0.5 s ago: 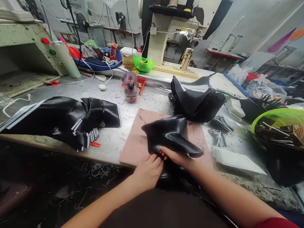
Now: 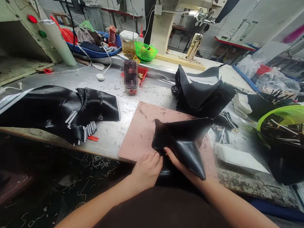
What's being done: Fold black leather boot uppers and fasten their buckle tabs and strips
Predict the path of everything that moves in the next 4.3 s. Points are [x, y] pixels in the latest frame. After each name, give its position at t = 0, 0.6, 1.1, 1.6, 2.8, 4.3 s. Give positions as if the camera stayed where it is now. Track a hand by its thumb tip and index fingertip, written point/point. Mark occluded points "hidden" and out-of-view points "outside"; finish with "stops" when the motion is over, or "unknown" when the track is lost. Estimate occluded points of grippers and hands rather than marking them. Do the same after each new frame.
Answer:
black leather boot panel with buckle: [167, 172] [168, 173] [171, 170] [179, 177] [186, 172] [188, 176]
left hand: [158, 168]/[162, 157] [157, 166]/[162, 158] [156, 164]/[162, 157] [170, 164]/[175, 156] [173, 156]/[181, 151] [186, 162]/[189, 162]
right hand: [164, 148]/[163, 150] [165, 147]/[163, 145] [179, 149]/[186, 143] [180, 151]/[184, 146] [195, 151]/[193, 145] [205, 154]/[207, 151]

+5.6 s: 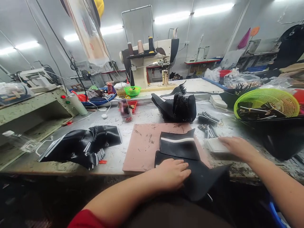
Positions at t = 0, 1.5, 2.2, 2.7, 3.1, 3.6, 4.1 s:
black leather boot panel with buckle: [190, 176] [188, 177] [188, 176] [182, 175] [181, 175] [186, 176] [190, 173]
glossy black leather boot upper: [178, 144] [172, 136] [172, 137] [171, 138] [171, 137] [172, 140] [171, 137]
white reinforcement strip: [219, 145] [180, 153] [182, 153] [173, 158] [177, 158] [180, 156] [185, 154]
left hand: [183, 185]/[189, 172] [170, 151]/[165, 153] [171, 159]/[180, 157] [156, 160]/[165, 160] [156, 161]/[164, 162] [158, 158]/[163, 161] [178, 163]/[183, 157]
right hand: [223, 142]/[217, 142] [195, 153]/[198, 149] [196, 160]/[182, 156] [174, 153]/[165, 154] [168, 152]/[164, 152] [222, 173]/[228, 177] [212, 147]/[209, 149]

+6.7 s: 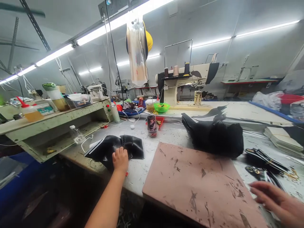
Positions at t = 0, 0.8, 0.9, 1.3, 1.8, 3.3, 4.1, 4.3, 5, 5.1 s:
black leather boot panel with taped edge: [116, 148] [114, 152] [119, 158] [230, 214] [201, 220] [198, 221] [198, 221] [198, 213] [216, 211] [224, 215]
left hand: [123, 153]/[126, 154] [130, 157]/[131, 157] [140, 159]/[140, 159] outside [196, 208]/[197, 204] [189, 194]/[188, 194] [189, 191]/[187, 191] [181, 189]/[181, 189] [191, 186]/[196, 189] [201, 196]/[209, 201]
right hand: [246, 194]/[245, 193] outside outside [209, 188]/[197, 191] [207, 203]/[213, 211] [192, 191]/[190, 195] [193, 187]/[193, 194] [218, 186]/[216, 197] [290, 194]/[295, 203] [270, 171]/[278, 178]

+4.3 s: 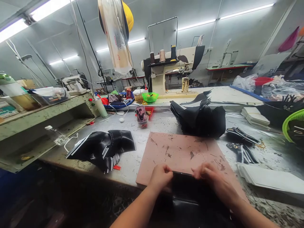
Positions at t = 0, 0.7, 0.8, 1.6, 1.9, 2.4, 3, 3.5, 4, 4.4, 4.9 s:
black leather boot panel with taped edge: [188, 196] [203, 191] [210, 193] [204, 196] [204, 196] [204, 196] [213, 199] [217, 193] [218, 188] [220, 186] [214, 185]
black tab with gold buckle: hidden [244, 143] [245, 143] [197, 175] [199, 174] [197, 175] [206, 186] [209, 175] [210, 175] [212, 173] [209, 173]
left hand: [172, 174]/[172, 175] [181, 171]/[186, 172] [191, 178]/[197, 181] [198, 173]/[194, 175] [197, 174]/[198, 177] [196, 176]/[199, 179] [196, 180]/[192, 177] [203, 172]/[196, 171] [203, 173]/[197, 173] [203, 174]/[198, 175] [200, 174]/[199, 174]
right hand: [205, 168]/[203, 177] [260, 163]/[263, 169] [246, 146]/[251, 151] [199, 174]/[197, 174] [198, 171]/[197, 173] [200, 173]/[198, 177] [240, 176]/[244, 184] [253, 201]/[255, 211] [240, 196]/[236, 199] [235, 190]/[232, 189] [228, 187]/[218, 180]

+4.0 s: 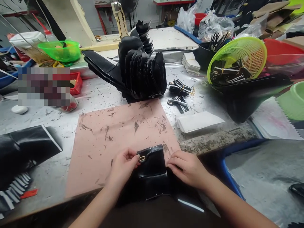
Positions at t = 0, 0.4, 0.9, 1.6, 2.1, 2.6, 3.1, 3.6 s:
black leather boot panel with taped edge: [150, 176] [151, 172] [146, 175] [146, 174] [151, 171] [149, 168] stops
glossy black leather boot upper: hidden hidden hidden hidden [246, 94] [246, 94] [263, 85] [243, 99]
left hand: [141, 155]/[137, 157] [142, 155]/[138, 158] [139, 157]/[138, 158] [133, 171]/[143, 158] [130, 163]/[142, 155] [128, 159]/[139, 151] stops
right hand: [171, 163]/[168, 166] [167, 160]/[164, 161] [162, 160]/[154, 156] [162, 157]/[152, 151] [177, 149]/[169, 145] [237, 115]/[241, 112] [229, 80]/[222, 76] [248, 82]/[245, 83]

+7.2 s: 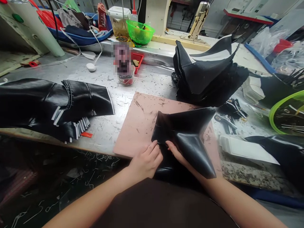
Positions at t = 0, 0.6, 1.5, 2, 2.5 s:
black leather boot panel with taped edge: [170, 168] [172, 166] [183, 171] [184, 170] [187, 170]
left hand: [156, 158]/[160, 152] [156, 157]/[162, 151] [168, 159]/[176, 154] [171, 156]/[179, 153] [176, 151]/[185, 145]

